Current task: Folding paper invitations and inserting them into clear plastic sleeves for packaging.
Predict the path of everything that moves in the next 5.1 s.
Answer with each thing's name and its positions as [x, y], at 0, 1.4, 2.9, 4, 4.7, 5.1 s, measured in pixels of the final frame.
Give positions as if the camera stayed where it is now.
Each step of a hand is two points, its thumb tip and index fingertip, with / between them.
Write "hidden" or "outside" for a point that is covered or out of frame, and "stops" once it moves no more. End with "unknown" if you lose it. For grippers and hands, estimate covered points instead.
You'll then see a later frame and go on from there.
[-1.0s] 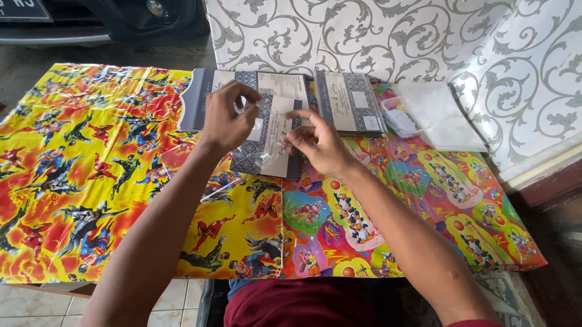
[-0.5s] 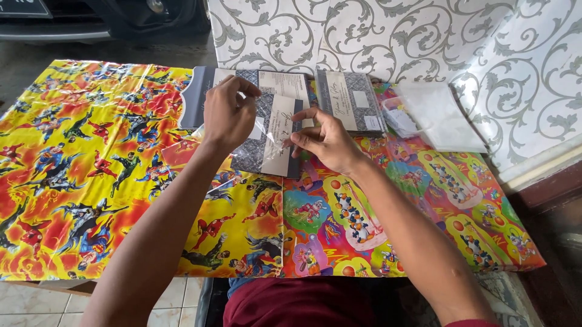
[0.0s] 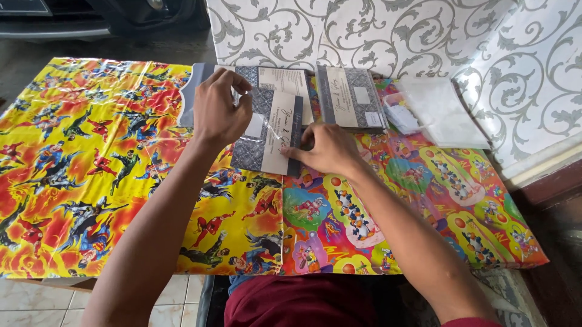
folded blue and cream invitation: [268, 132] [305, 149] [308, 159] [313, 122] [310, 127] [311, 136]
clear plastic sleeve: [244, 141] [232, 154] [230, 159] [232, 135] [227, 135] [225, 137]
left hand: [242, 98]/[248, 93] [263, 101]/[254, 100] [254, 111]/[268, 98] [259, 126]/[262, 106] stops
right hand: [284, 149]/[305, 146] [295, 126]/[291, 114] [297, 131]/[291, 136] [337, 95]/[328, 94] [337, 99]/[329, 100] [337, 106]/[324, 106]

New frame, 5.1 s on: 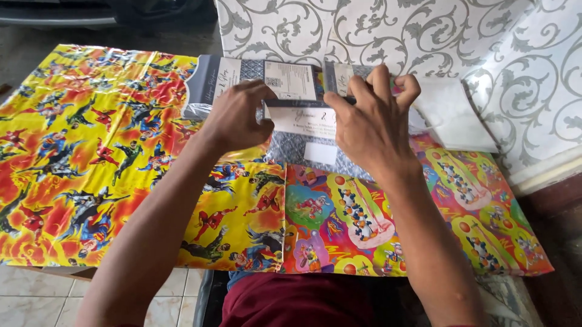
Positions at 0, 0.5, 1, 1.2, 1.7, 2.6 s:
folded blue and cream invitation: [318, 134] [311, 132] [316, 131] [318, 130] [316, 129] [292, 113]
clear plastic sleeve: [232, 132] [234, 135] [237, 127] [237, 127] [241, 127] [255, 118]
left hand: [264, 122]/[274, 101] [283, 126]/[286, 74] [282, 167]/[283, 93] [288, 169]/[288, 95] [292, 169]/[295, 90] [297, 158]/[292, 75]
right hand: [346, 105]/[333, 105] [329, 101]/[327, 100] [343, 109]/[335, 106] [347, 107]/[336, 104] [344, 107]/[337, 103] [337, 110]/[341, 83]

